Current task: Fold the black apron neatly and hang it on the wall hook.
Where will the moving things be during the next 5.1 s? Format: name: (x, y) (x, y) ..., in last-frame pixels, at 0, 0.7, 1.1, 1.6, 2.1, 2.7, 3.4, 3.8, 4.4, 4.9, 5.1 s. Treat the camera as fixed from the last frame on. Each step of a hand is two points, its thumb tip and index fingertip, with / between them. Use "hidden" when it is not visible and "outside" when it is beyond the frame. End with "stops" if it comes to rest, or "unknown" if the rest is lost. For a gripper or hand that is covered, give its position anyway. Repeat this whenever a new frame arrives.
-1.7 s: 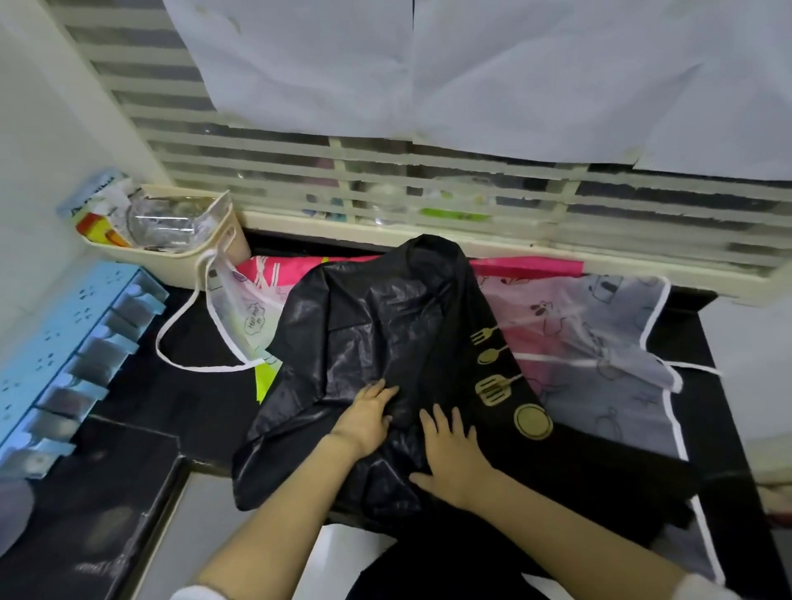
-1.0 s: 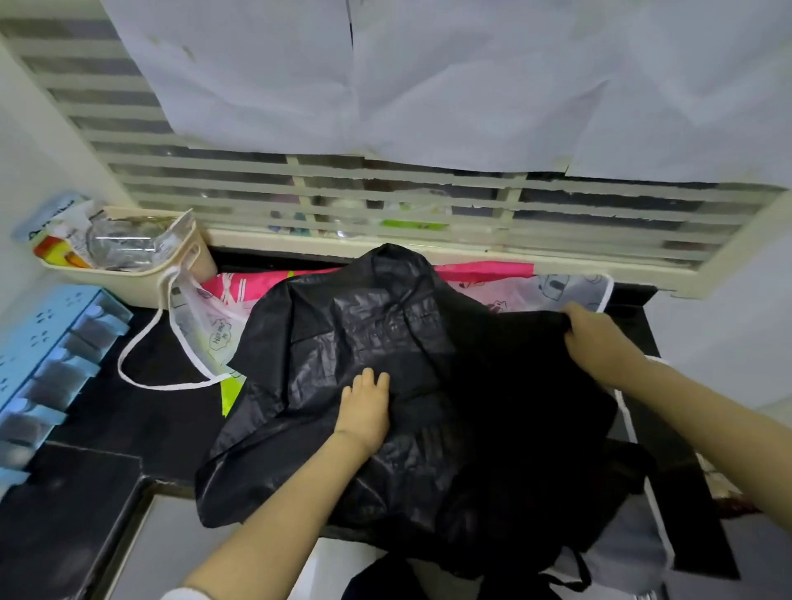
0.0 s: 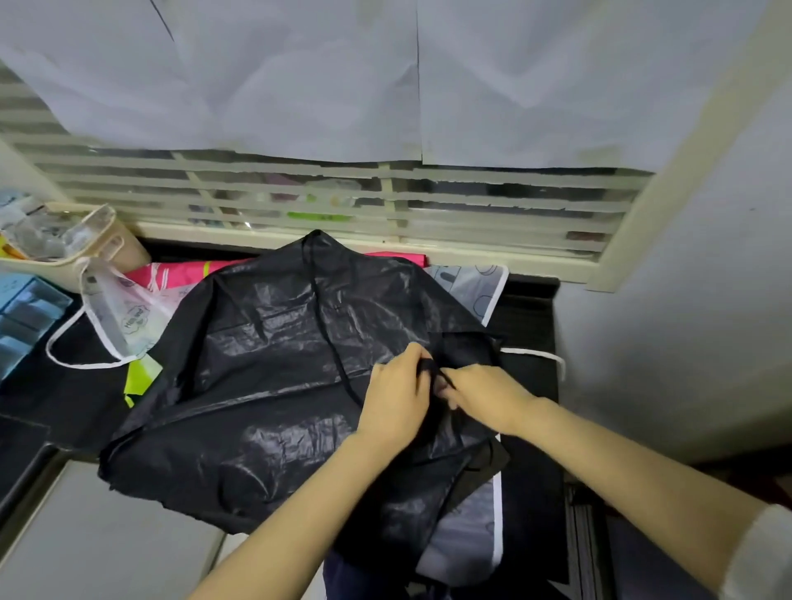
black apron with gold print: (309, 390) (344, 388) (336, 386) (337, 390) (325, 387) (315, 388) (297, 372) (308, 366) (302, 381) (313, 384) (314, 392)
left hand: (421, 364)/(429, 364) (548, 307)/(587, 281) (460, 399)/(457, 370) (417, 435)/(418, 406) (349, 422)/(361, 404) (194, 367)/(165, 358) (150, 336)/(161, 313) (230, 362)/(237, 328) (271, 381)/(286, 355) (341, 513)/(350, 489) (380, 537)/(367, 498)
right hand: (440, 390)/(435, 381) (553, 311)/(549, 272) (596, 318)/(600, 292) (472, 439)/(457, 403) (372, 372)/(359, 356) (286, 364)/(283, 339) (276, 361)/(277, 327) (308, 327)/(301, 301) (316, 406)/(317, 383) (396, 488)/(386, 483) (406, 539)/(399, 486)

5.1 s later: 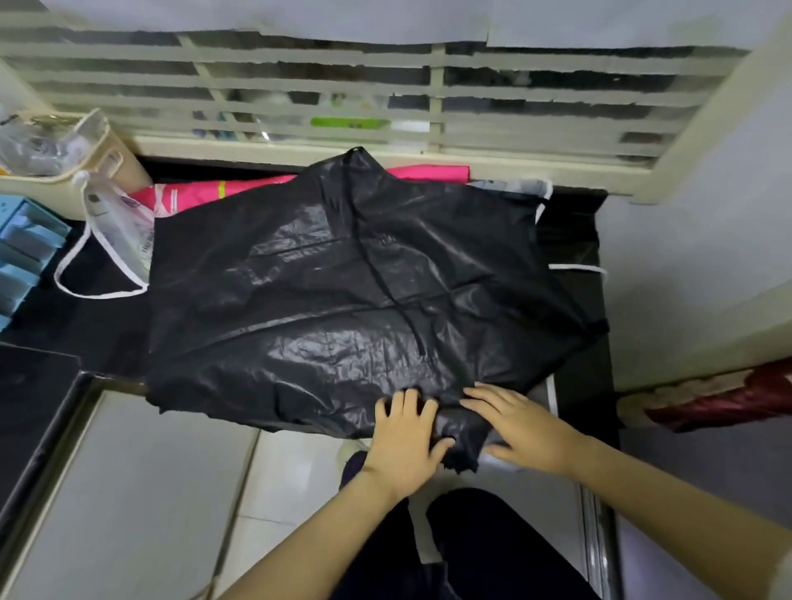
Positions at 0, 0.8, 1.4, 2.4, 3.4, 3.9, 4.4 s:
black apron with gold print: (365, 309) (376, 329) (384, 335) (395, 335) (366, 301) (374, 308) (381, 304)
left hand: (447, 438)/(427, 406) (396, 456)/(410, 416) (473, 471)/(453, 419) (424, 445)/(400, 441) (328, 335)/(316, 295) (329, 339)/(321, 301) (331, 337)/(321, 299)
right hand: (472, 438)/(457, 394) (512, 395)/(491, 391) (470, 431)/(445, 421) (487, 353)/(460, 349) (416, 292)/(410, 263) (366, 279)/(377, 273) (302, 224)/(303, 177)

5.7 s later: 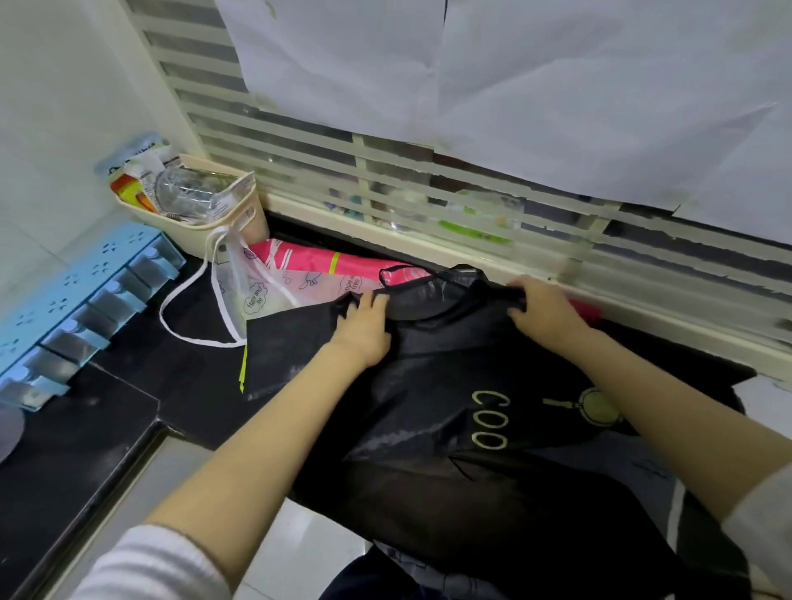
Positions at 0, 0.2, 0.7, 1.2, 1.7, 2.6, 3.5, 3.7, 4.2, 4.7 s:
black apron with gold print: (458, 377) (451, 377) (444, 375) (440, 384) (446, 385) (433, 396) (429, 422) (429, 409) (430, 405) (423, 402)
left hand: (383, 334)/(382, 299) (385, 356)/(399, 306) (332, 426)/(297, 375) (274, 475)/(267, 466) (274, 417)/(278, 411) (238, 451)/(232, 450) (228, 391)/(239, 421) (266, 381)/(271, 384) (247, 414)/(245, 416) (250, 415)/(245, 418)
right hand: (512, 311)/(509, 288) (470, 342)/(470, 286) (400, 426)/(391, 392) (399, 433)/(393, 396) (410, 427)/(416, 410) (346, 397)/(329, 361) (387, 361)/(388, 334) (381, 343)/(378, 309) (383, 327)/(387, 303) (380, 305)/(389, 306)

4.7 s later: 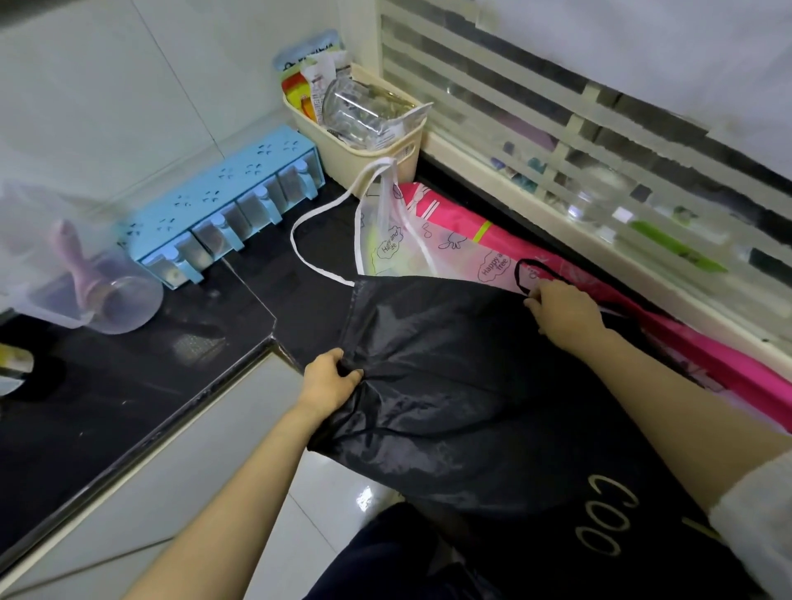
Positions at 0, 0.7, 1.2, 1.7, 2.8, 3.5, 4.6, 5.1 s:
black apron with gold print: (551, 427) (544, 425) (545, 434) (542, 414) (534, 414) (569, 428) (618, 504) (610, 508)
left hand: (360, 368)/(353, 367) (352, 358)/(334, 359) (342, 358)/(326, 353) (316, 424)/(312, 446) (273, 437)/(273, 441) (442, 463)/(451, 422) outside/(682, 571) outside/(702, 585)
right hand: (528, 299)/(535, 302) (462, 342)/(457, 308) (469, 374)/(477, 325) (427, 413)/(435, 370) (428, 416)/(437, 373) (546, 521)/(552, 456) outside outside

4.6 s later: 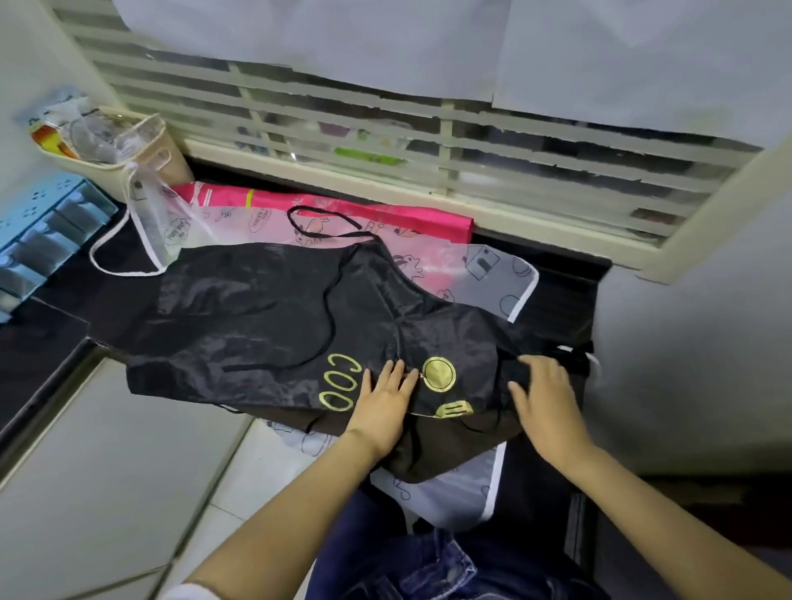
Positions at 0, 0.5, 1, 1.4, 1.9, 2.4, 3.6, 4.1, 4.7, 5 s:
black apron with gold print: (346, 328) (345, 334) (368, 352) (377, 349) (381, 339) (390, 343) (380, 341) (381, 326) stops
left hand: (386, 402)/(413, 357) (392, 413)/(424, 359) (462, 447)/(459, 397) (462, 333)/(476, 314) (479, 301)/(472, 306) (467, 355)/(474, 330) (382, 282)/(398, 250) (447, 221)/(443, 194) (432, 166)/(453, 151) (413, 241)/(430, 227)
right hand: (510, 383)/(518, 358) (519, 376)/(522, 374) (610, 406)/(602, 407) (552, 359)/(545, 345) (525, 337)/(528, 343) (548, 359)/(528, 321) (450, 245)/(455, 247) (480, 204)/(487, 198) (505, 209)/(511, 214) (477, 236)/(497, 198)

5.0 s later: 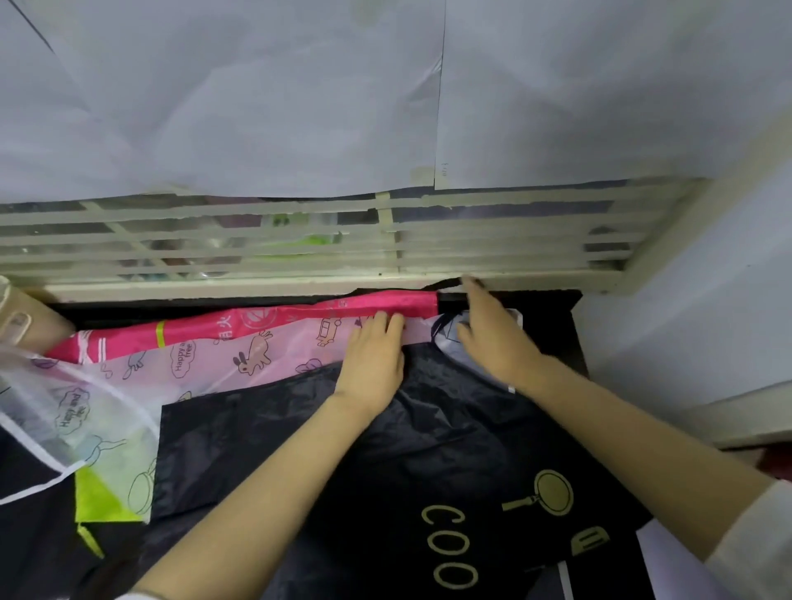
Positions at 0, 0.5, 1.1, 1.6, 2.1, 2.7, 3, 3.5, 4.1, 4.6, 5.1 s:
black apron with gold print: (390, 470) (382, 483) (385, 477) (379, 468) (378, 480) (380, 478) (380, 478) (393, 481) (413, 548) (429, 559) (410, 478)
left hand: (388, 346)/(399, 322) (361, 402)/(357, 372) (347, 363)/(347, 363) (334, 358)/(342, 353) (331, 443)/(328, 404) (329, 523)/(332, 479) (317, 507)/(314, 470) (409, 594)/(393, 523) outside/(410, 587) outside (329, 471)/(325, 455)
right hand: (456, 320)/(461, 272) (406, 391)/(392, 361) (394, 358)/(399, 342) (389, 346)/(379, 336) (387, 414)/(379, 370) (368, 565)/(360, 497) (443, 490)/(412, 448) outside/(446, 529) (550, 589)/(501, 562) (553, 544)/(552, 537) (484, 399)/(469, 383)

